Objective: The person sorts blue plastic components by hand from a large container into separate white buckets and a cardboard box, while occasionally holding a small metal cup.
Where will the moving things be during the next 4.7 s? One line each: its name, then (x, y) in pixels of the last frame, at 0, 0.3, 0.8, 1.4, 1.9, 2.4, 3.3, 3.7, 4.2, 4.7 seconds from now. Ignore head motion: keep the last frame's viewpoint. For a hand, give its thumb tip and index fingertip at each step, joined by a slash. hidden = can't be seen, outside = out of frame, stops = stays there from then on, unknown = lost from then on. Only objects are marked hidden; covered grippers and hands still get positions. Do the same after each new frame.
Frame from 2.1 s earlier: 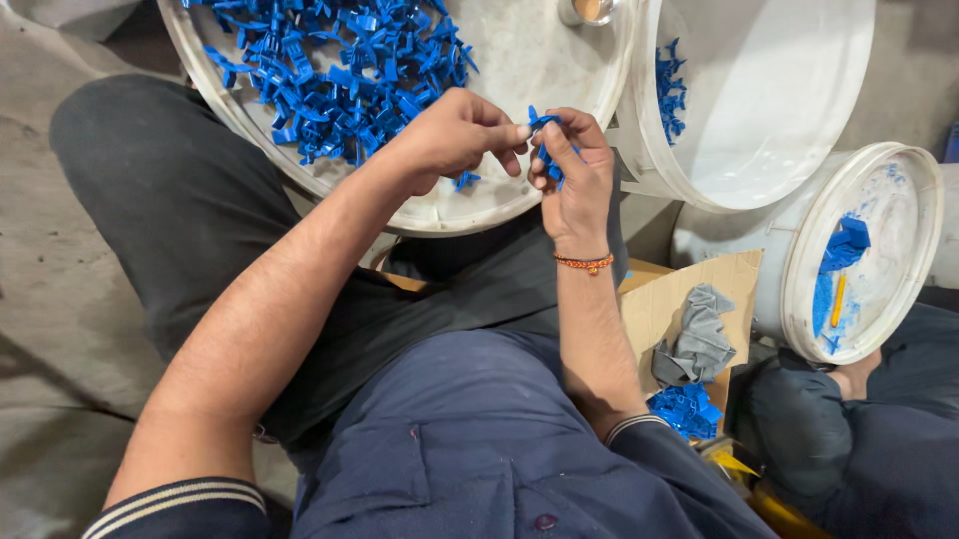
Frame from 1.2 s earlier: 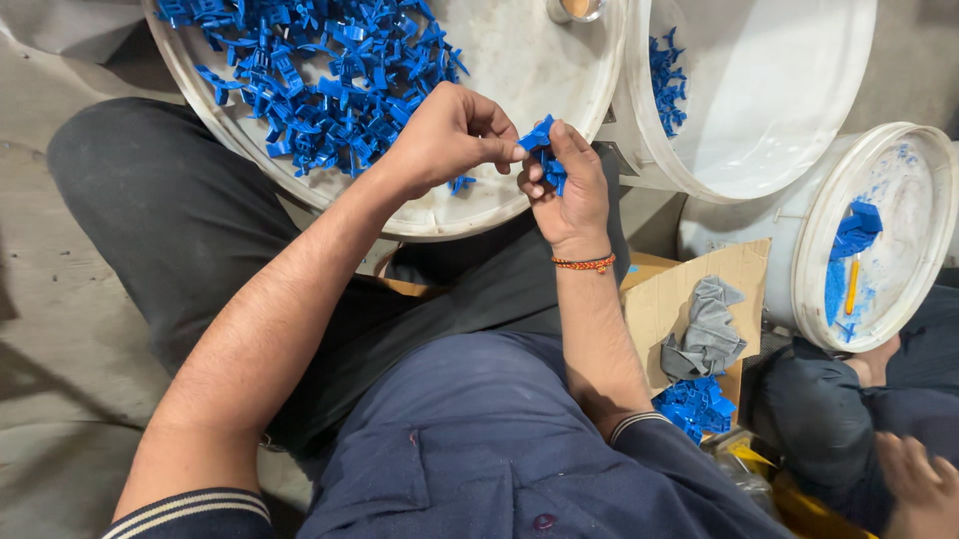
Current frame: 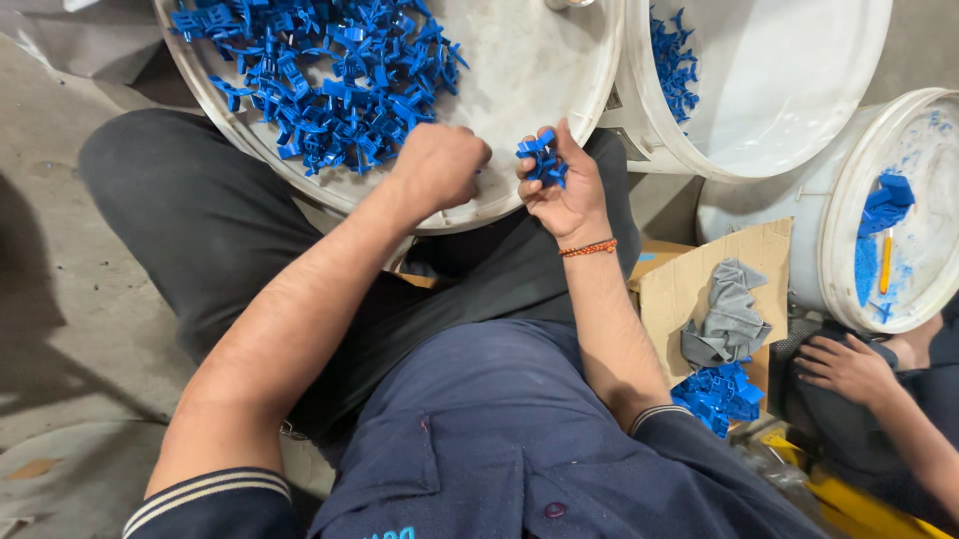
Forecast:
handful of blue plastic clips: (542, 159) (556, 164) (549, 164) (552, 163) (549, 163) (692, 126) hidden hidden hidden hidden
blue plastic clip: (486, 145) (493, 136) (536, 140) (547, 132) (540, 137) hidden hidden hidden hidden hidden
left hand: (463, 183)/(469, 168) (485, 142)/(492, 133) (526, 137)/(527, 128) (529, 146)/(524, 138) (518, 141)/(524, 131) (505, 104)/(501, 112) outside outside (397, 21)/(395, 37) (484, 82)/(474, 95)
right hand: (566, 125)/(548, 135) (586, 136)/(566, 142) (569, 124)/(545, 141) (567, 130)/(550, 130) (562, 136)/(546, 130) (729, 101)/(704, 102) (380, 162)/(386, 76) (415, 171)/(428, 132) (511, 130)/(517, 123) (508, 141)/(522, 112)

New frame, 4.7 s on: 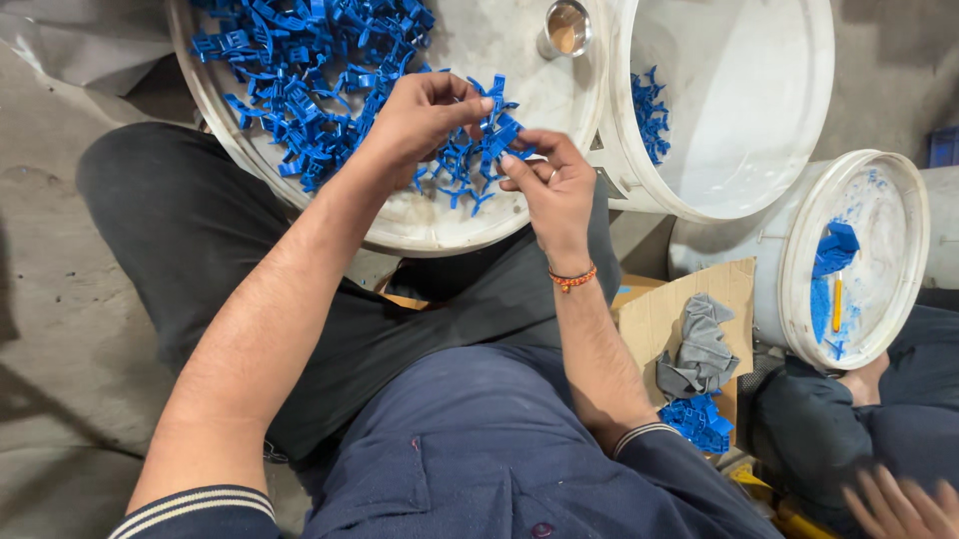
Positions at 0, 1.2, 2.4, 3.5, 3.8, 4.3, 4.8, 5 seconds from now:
blue plastic clip: (502, 136) (516, 168) (490, 172) (456, 181) (448, 183) (497, 194) (508, 184) (509, 181)
left hand: (490, 102)/(480, 114) (505, 95)/(484, 127) (480, 154)/(475, 154) (416, 151)/(410, 166) (416, 195)/(409, 205) (419, 191)/(416, 200) (460, 178)/(459, 189) (456, 138)/(458, 159)
right hand: (509, 158)/(523, 132) (533, 165)/(512, 171) (513, 180)/(494, 181) (509, 178)/(496, 190) (497, 182)/(483, 188) (509, 179)/(489, 195) (523, 170)/(512, 185) (527, 169)/(515, 183)

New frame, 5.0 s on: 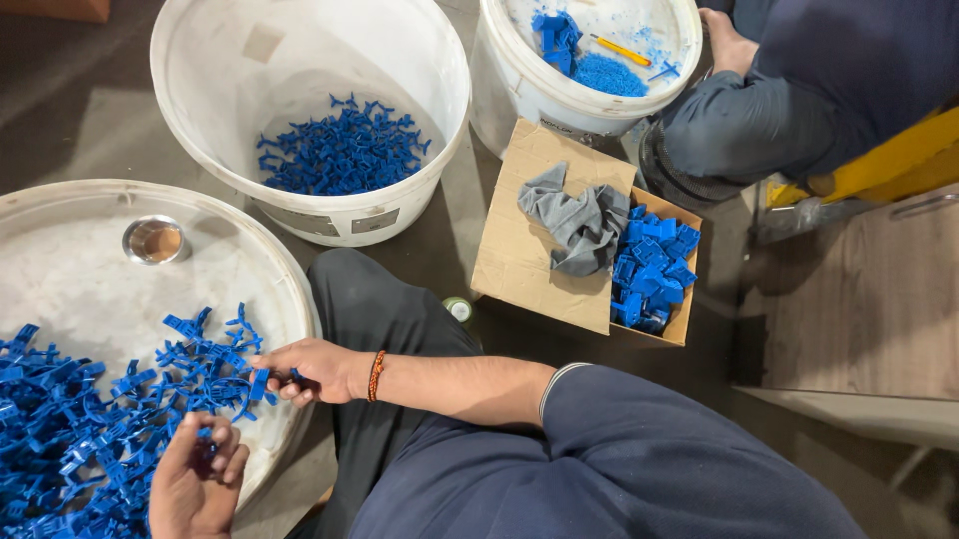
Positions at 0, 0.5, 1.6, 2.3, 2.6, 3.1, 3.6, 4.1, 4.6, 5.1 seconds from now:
blue plastic clip: (258, 385) (247, 393) (244, 387) (209, 413) (266, 360) hidden hidden hidden hidden hidden
left hand: (187, 418)/(209, 425) (213, 413)/(216, 419) (145, 445)/(156, 440) (175, 429)/(187, 433) (62, 457)/(99, 463) (117, 421)/(135, 434) (214, 398)/(229, 405) (228, 431)/(228, 425) (217, 429)/(224, 432) (214, 427)/(219, 430)
right hand: (257, 362)/(266, 376) (249, 373)/(257, 383) (225, 371)/(208, 364) (202, 386)/(183, 383) (233, 337)/(232, 341) (200, 427)/(186, 396) (241, 380)/(241, 378) (241, 397)/(239, 400) stops

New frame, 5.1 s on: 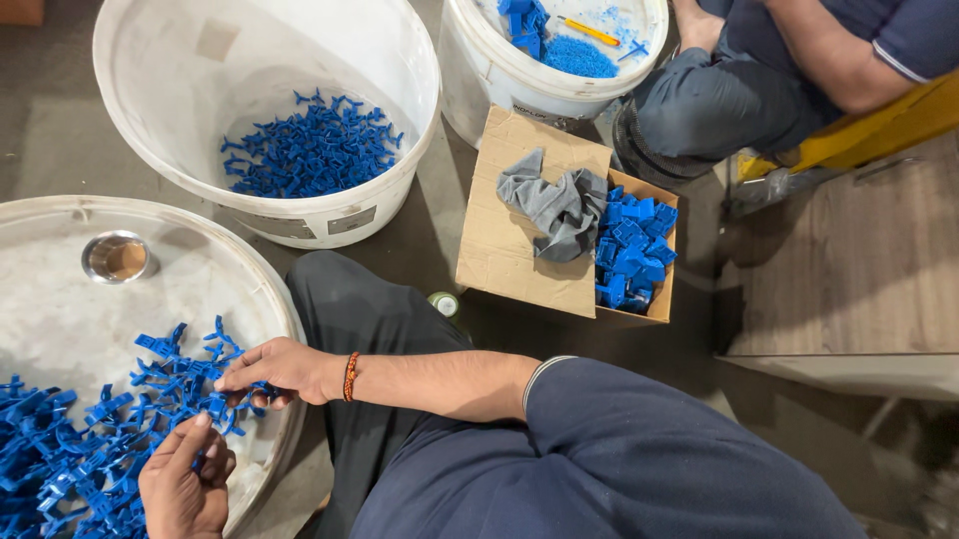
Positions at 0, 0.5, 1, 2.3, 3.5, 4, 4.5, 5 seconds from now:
left hand: (202, 420)/(208, 422) (203, 417)/(211, 429) (194, 416)/(207, 426) (207, 432)/(220, 426) (206, 425)/(217, 428) (220, 427)/(218, 425) (229, 419)/(221, 413) (235, 372)/(233, 366)
right hand: (224, 383)/(222, 390) (223, 384)/(225, 390) (220, 385)/(224, 391) (228, 387)/(231, 394) (228, 388)/(231, 395) (225, 393)/(229, 398) (225, 387)/(236, 391) (269, 451)/(275, 455)

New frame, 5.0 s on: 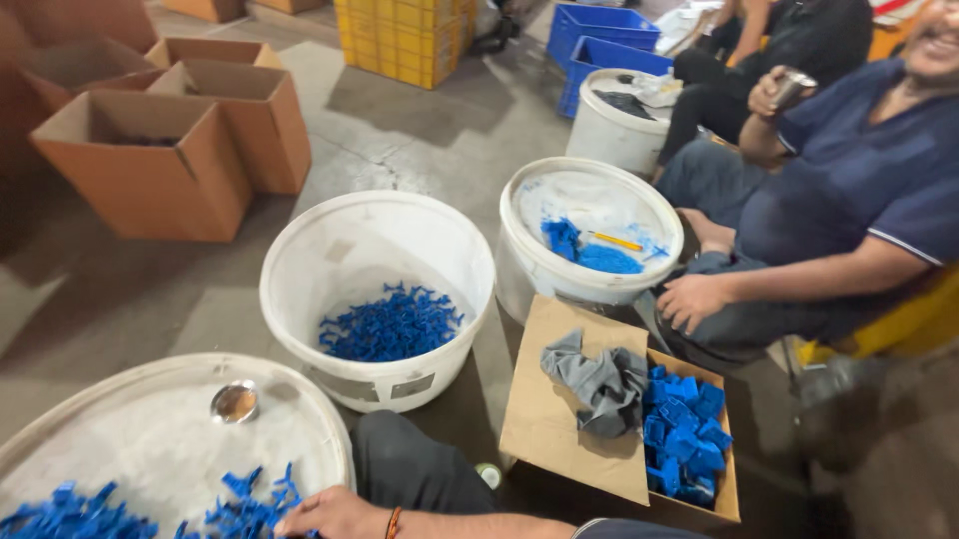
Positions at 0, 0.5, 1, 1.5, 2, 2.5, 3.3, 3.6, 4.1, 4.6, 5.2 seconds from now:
blue plastic clip: hidden (259, 434) (251, 476) (242, 480) (243, 470) (275, 438) (257, 463) (254, 492) (256, 491) (255, 505) (269, 473)
blue plastic clip: hidden (229, 442) (217, 481) (212, 478) (214, 482) (224, 478) (238, 472) (231, 499) (231, 498) hidden hidden
blue plastic clip: hidden hidden (132, 468) (132, 468) (132, 468) (132, 468) (153, 462) (117, 517) (115, 515) (102, 533) hidden
left hand: (274, 438)/(273, 433) (204, 466)/(206, 458) (176, 502)/(181, 492) (208, 500)/(214, 487) (210, 502)/(213, 490) (178, 502)/(169, 496) (184, 496)/(188, 496) (168, 499)/(185, 495) (178, 496)/(181, 496) (187, 494)/(204, 502) (244, 503)/(240, 504)
right hand: (279, 527)/(283, 533) (238, 418)/(237, 425) (224, 455)/(225, 463) (213, 457)/(210, 466) (211, 481)/(212, 471) (253, 420)/(256, 419) (233, 452)/(228, 463) (223, 477)/(219, 498) (226, 481)/(221, 498) (215, 503)/(218, 497) (234, 466)/(237, 467)

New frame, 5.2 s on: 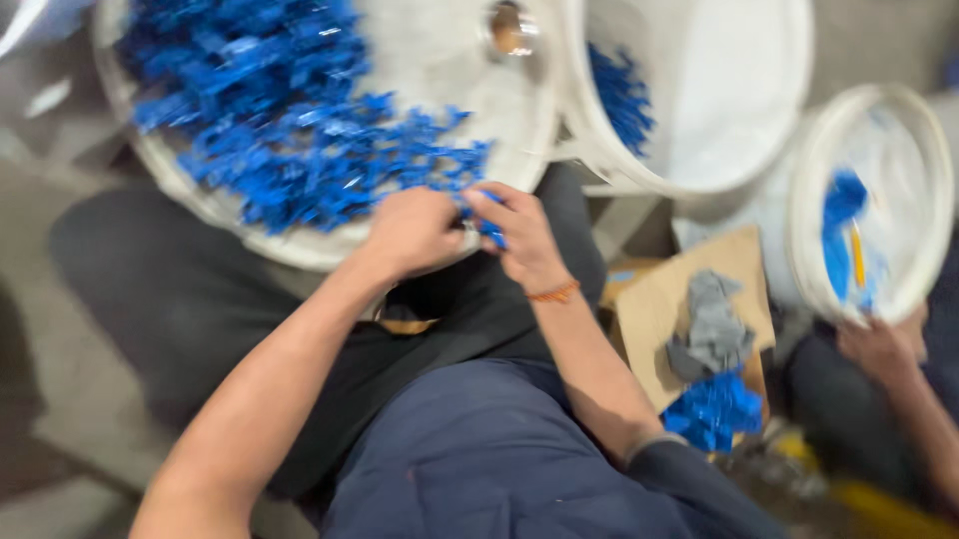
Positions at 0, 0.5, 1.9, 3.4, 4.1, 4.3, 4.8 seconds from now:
blue plastic clip: (491, 232) (545, 209) hidden hidden hidden hidden hidden
blue plastic clip: hidden hidden (437, 188) (455, 182) (470, 199) (469, 198) (440, 203)
left hand: (454, 234)/(444, 229) (477, 214)/(469, 228) (354, 128)/(361, 153) (433, 189)/(432, 195) (453, 226)/(456, 214) (450, 225)/(451, 206) (442, 190)/(434, 195)
right hand: (477, 200)/(470, 200) (550, 179)/(540, 184) (423, 207)/(442, 179) (483, 165)/(472, 156) (470, 194)/(462, 182) (477, 192)/(465, 185) (438, 215)/(439, 208)

